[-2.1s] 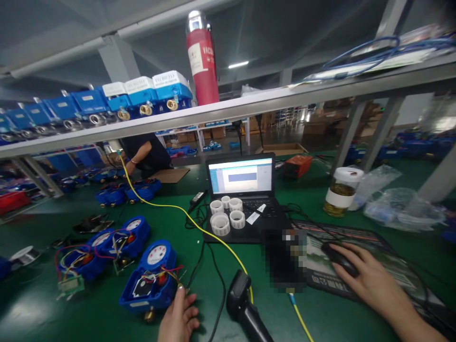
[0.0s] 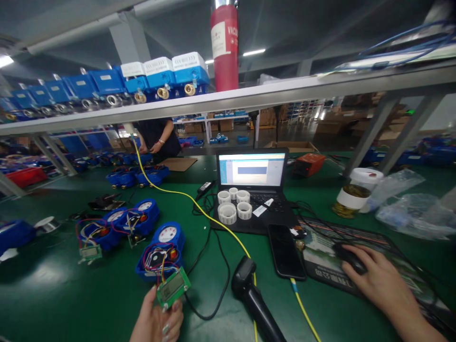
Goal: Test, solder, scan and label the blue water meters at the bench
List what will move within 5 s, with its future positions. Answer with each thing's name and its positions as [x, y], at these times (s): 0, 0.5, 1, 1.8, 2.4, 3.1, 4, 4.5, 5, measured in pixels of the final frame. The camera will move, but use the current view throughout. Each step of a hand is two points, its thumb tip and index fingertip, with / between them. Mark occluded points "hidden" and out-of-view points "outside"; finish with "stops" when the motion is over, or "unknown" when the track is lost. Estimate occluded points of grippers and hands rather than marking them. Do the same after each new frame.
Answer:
green LCD circuit board: [173, 287] [181, 290] [177, 294] [175, 296] [173, 300] stops
left hand: [163, 282]/[177, 309] [162, 289]/[179, 315] [158, 293]/[175, 319] [168, 305]/[171, 324] [165, 309]/[169, 329] stops

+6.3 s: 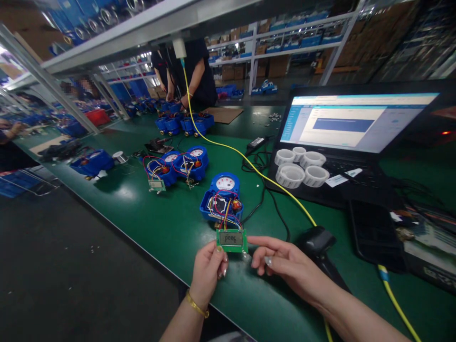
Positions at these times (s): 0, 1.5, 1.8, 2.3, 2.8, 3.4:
green LCD circuit board: [232, 239] [232, 239] [231, 240] [232, 239] [240, 226] [247, 221]
left hand: [221, 245]/[223, 261] [217, 242]/[220, 263] [216, 242]/[220, 264] [219, 243]/[224, 264] [239, 241]/[250, 255] [202, 211]/[205, 212]
right hand: [262, 261]/[246, 242] [264, 262]/[246, 242] [263, 261]/[245, 243] [260, 262]/[248, 239] [243, 251]/[246, 216] [250, 239]/[254, 212]

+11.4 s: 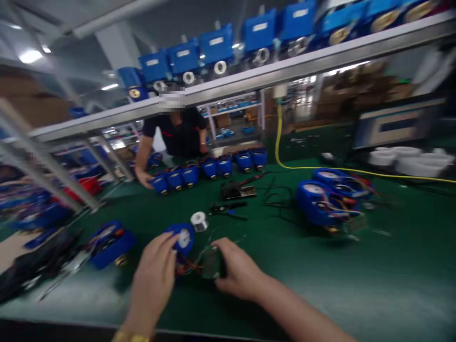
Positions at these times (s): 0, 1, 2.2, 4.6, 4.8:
blue water meter: hidden [158, 240] [167, 222] stops
green LCD circuit board: [210, 263] [194, 256] [193, 241] [193, 240] [201, 236]
black soldering iron: [248, 181] [248, 181] [248, 181] [274, 186] [280, 185]
right hand: [218, 282]/[208, 251] [202, 267]/[191, 243] [203, 253]/[196, 217] [237, 187]/[239, 187] [262, 179]/[266, 183]

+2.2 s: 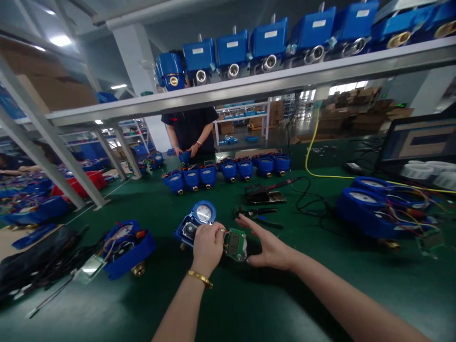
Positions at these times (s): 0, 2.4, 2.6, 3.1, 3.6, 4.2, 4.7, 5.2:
black soldering iron: [274, 186] [313, 192] [317, 191] [314, 199] [319, 201] [331, 206] [318, 190] [298, 202]
left hand: [219, 229]/[224, 234] [225, 233]/[231, 239] [227, 231]/[230, 230] stops
right hand: [249, 261]/[237, 217] [276, 188]/[276, 188] [306, 182]/[308, 187] [292, 194]/[296, 194] [295, 196]/[301, 196] [300, 206]/[302, 202] [302, 188]/[302, 189] unknown

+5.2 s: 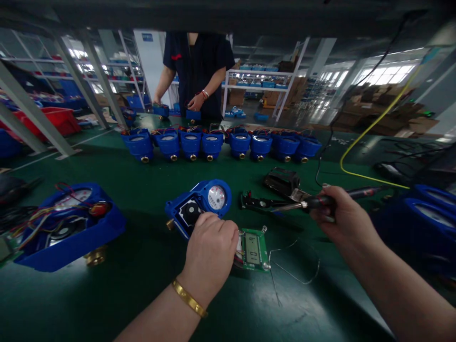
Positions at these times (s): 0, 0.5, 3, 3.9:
green LCD circuit board: [252, 249] [253, 249] [252, 246] [250, 237]
black soldering iron: [335, 200] [301, 206] [292, 203] [283, 233]
left hand: [236, 228]/[238, 235] [236, 228]/[237, 235] [232, 227]/[236, 233] [227, 221]/[230, 221]

